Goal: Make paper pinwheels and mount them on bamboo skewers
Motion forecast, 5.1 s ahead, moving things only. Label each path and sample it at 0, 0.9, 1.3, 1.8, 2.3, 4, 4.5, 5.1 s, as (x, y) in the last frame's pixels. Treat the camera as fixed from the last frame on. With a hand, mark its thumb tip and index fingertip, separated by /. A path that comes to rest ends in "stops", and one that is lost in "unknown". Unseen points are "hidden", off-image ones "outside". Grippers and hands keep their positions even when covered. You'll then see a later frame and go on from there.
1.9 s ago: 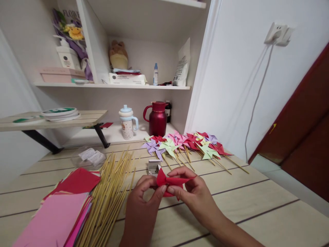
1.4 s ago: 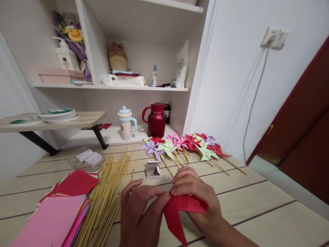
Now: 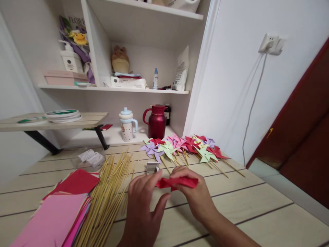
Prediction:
red paper pinwheel: (176, 183) (167, 191) (171, 191) (169, 187) (168, 189) (167, 194) stops
left hand: (162, 191)/(160, 174) (110, 164)/(117, 161) (108, 171)/(113, 169) (121, 177)/(117, 180) (114, 171)/(116, 173) unknown
right hand: (170, 183)/(171, 180) (166, 189)/(169, 188) (172, 189)/(169, 182) (169, 186)/(166, 180) (169, 187)/(165, 183) (168, 194)/(165, 190) stops

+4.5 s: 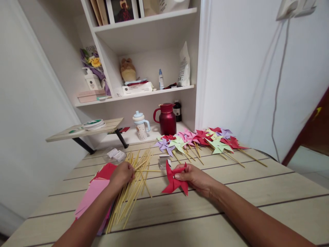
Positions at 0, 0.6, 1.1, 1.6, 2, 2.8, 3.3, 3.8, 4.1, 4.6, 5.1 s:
red paper pinwheel: (174, 179) (174, 178) (175, 179) (178, 172) (179, 172) stops
bamboo skewer: hidden (146, 170) (146, 170) (146, 170) (146, 170) (146, 170) (146, 170) (146, 170) (152, 171) (153, 170) (137, 148)
bamboo skewer: hidden hidden (144, 192) (156, 199) (158, 197) (163, 203) (160, 191) hidden hidden hidden hidden
right hand: (174, 178)/(174, 176) (175, 178)/(174, 177) (175, 177)/(174, 176) (178, 172)/(174, 168) (178, 171)/(175, 167) (178, 170)/(175, 167) (179, 170)/(175, 167) (179, 170)/(175, 166) (179, 170)/(175, 167) (178, 171)/(175, 167) (180, 168)/(176, 164)

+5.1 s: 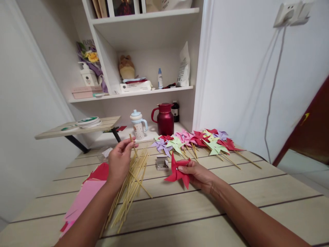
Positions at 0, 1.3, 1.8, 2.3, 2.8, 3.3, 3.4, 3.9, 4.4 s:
red paper pinwheel: (177, 171) (178, 167) (179, 167) (179, 176) (178, 179) (180, 181) stops
bamboo skewer: (134, 148) (153, 178) (159, 170) (156, 168) (162, 170) (167, 174) (167, 174) (169, 176) (170, 177)
left hand: (134, 143)/(135, 143) (156, 167)/(158, 166) (163, 172)/(163, 181) (157, 171)/(159, 170) (163, 174)/(166, 172) (167, 178)/(169, 172) (165, 178)/(169, 172) (166, 181)/(170, 174) (165, 184)/(170, 176)
right hand: (178, 169)/(174, 165) (178, 165)/(176, 163) (181, 165)/(178, 164) (178, 174)/(173, 172) (176, 179)/(171, 174) (181, 179)/(172, 172) (183, 179)/(174, 171) (184, 180)/(174, 174) (183, 180)/(175, 175)

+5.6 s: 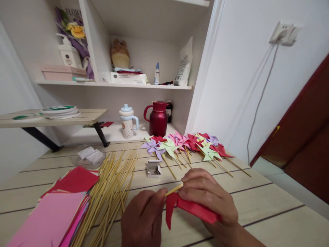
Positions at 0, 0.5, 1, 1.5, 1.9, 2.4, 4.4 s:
right hand: (189, 204)/(179, 195) (190, 203)/(180, 196) (189, 204)/(181, 196) (190, 203)/(181, 195) (191, 204)/(180, 195) (190, 202)/(181, 195) (191, 196)/(183, 193)

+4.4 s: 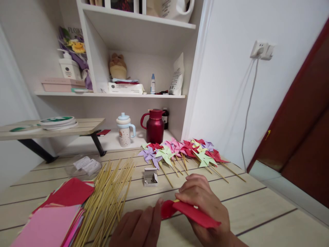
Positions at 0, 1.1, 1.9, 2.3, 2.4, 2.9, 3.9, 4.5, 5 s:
red paper pinwheel: (184, 211) (167, 196) (141, 177) (140, 175) (141, 175) (140, 175) (143, 175) (144, 173) (140, 174)
bamboo skewer: (163, 205) (163, 189) (141, 197) (146, 213) (146, 213) (147, 207) stops
left hand: (151, 215)/(159, 205) (146, 202)/(152, 201) (143, 187)/(144, 192) (146, 188)/(149, 185) (146, 188)/(150, 186) (148, 187)/(148, 189) (150, 189)/(151, 194) (156, 194)/(155, 203) (150, 192)/(151, 205)
right hand: (184, 204)/(176, 201) (175, 203)/(179, 181) (163, 192)/(167, 199) (150, 219)/(154, 231) (150, 218)/(155, 230) (150, 232)/(151, 228) (152, 231)/(154, 230) (151, 223)/(155, 226) (149, 222)/(155, 231)

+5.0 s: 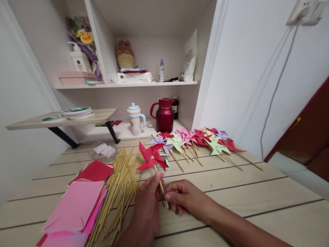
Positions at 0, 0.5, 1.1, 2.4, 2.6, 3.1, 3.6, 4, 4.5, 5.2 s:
red paper pinwheel: (152, 157) (152, 158) (154, 153) (165, 135) (182, 125) (197, 133) (194, 136) stops
bamboo skewer: (161, 187) (163, 185) (164, 181) (173, 159) (190, 146) (202, 150) (200, 153) stops
left hand: (163, 173)/(164, 183) (163, 172)/(164, 181) (168, 173)/(170, 182) (167, 172)/(166, 170) (172, 175)/(172, 176) (184, 189)/(185, 193) stops
right hand: (163, 197)/(169, 204) (165, 199)/(171, 203) (165, 195)/(171, 198) (177, 173)/(181, 176) (193, 159)/(195, 163) (207, 158)/(207, 162) stops

